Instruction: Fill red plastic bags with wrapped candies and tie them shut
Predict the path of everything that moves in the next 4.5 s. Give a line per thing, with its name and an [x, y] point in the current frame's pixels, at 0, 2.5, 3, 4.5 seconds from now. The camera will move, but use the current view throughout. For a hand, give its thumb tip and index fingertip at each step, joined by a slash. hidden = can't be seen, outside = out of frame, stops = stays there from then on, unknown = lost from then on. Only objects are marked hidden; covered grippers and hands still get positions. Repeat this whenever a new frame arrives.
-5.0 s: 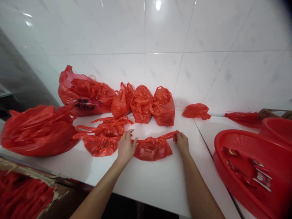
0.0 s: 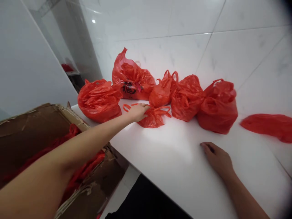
small tied red candy bag: [157, 111] [157, 111] [157, 112] [50, 186]

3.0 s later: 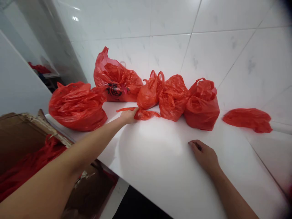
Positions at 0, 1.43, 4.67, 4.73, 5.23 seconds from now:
small tied red candy bag: [143, 114] outside hidden hidden hidden
left hand: [138, 119]/[136, 112] [29, 208]/[34, 210] unknown

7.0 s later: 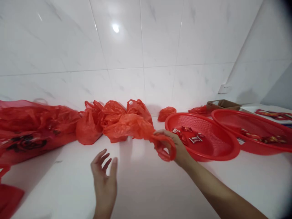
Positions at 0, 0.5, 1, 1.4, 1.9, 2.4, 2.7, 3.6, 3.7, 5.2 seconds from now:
thin red plastic bag with handles: [135, 129] [151, 171] [162, 192] [168, 203] [187, 202] [198, 169] [195, 169] [178, 166] [180, 166] [168, 171]
red plastic colander basket: [202, 136] [202, 136] [202, 136] [202, 136] [202, 136] [199, 135] [199, 135] [184, 111] [181, 110] [199, 140]
bunch of red wrapped candies: [189, 135] [189, 135] [189, 135] [189, 135] [189, 135] [189, 135] [187, 134] [170, 133] [170, 133] hidden
left hand: [115, 157]/[103, 149] [121, 194]/[124, 188] [121, 213]/[115, 194] [129, 209]/[130, 210] [148, 180]/[153, 171] [171, 156]/[174, 156] [168, 155]/[170, 154] [142, 144]/[144, 140] [140, 145]/[141, 141] [130, 148]/[131, 139]
right hand: [157, 138]/[153, 138] [191, 162]/[188, 160] [232, 169]/[227, 161] [234, 184]/[239, 167] [234, 186]/[224, 173] [227, 149]/[220, 153] [225, 155]/[224, 157] [223, 152]/[219, 158] [223, 151]/[222, 157] [212, 161]/[205, 161]

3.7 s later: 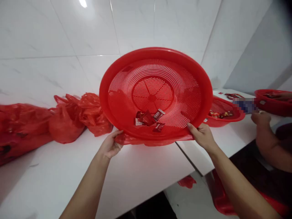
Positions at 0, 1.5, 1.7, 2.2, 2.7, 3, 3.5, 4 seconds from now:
thin red plastic bag with handles: [156, 142] [145, 146] [140, 156] [123, 158] [110, 167] [109, 178] [104, 160] [116, 162]
red plastic colander basket: [156, 95] [166, 117] stops
bunch of red wrapped candies: [150, 119] hidden hidden [120, 165] hidden hidden hidden hidden
left hand: [122, 132]/[123, 128] [107, 133]/[109, 125] [111, 143]/[113, 127] [91, 171]/[96, 157] unknown
right hand: [187, 124]/[186, 129] [179, 133]/[176, 135] [172, 156]/[168, 151] [162, 153]/[156, 141] [151, 107]/[149, 100] [88, 136]/[84, 127] [105, 129]/[100, 127] [103, 138]/[95, 137]

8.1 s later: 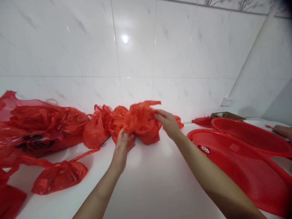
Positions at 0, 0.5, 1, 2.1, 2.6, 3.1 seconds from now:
empty red plastic bag: [141, 118] [147, 165] [159, 189] [138, 195] [157, 213] outside
left hand: [128, 134]/[126, 126] [116, 166]/[115, 165] [152, 188]/[141, 169] [123, 206]/[128, 196] [125, 207]/[134, 188] [140, 202]/[140, 187]
right hand: [156, 114]/[150, 113] [181, 154]/[172, 148] [159, 171]/[152, 159] [148, 199]/[145, 188] [203, 164]/[191, 152] [202, 166]/[191, 149]

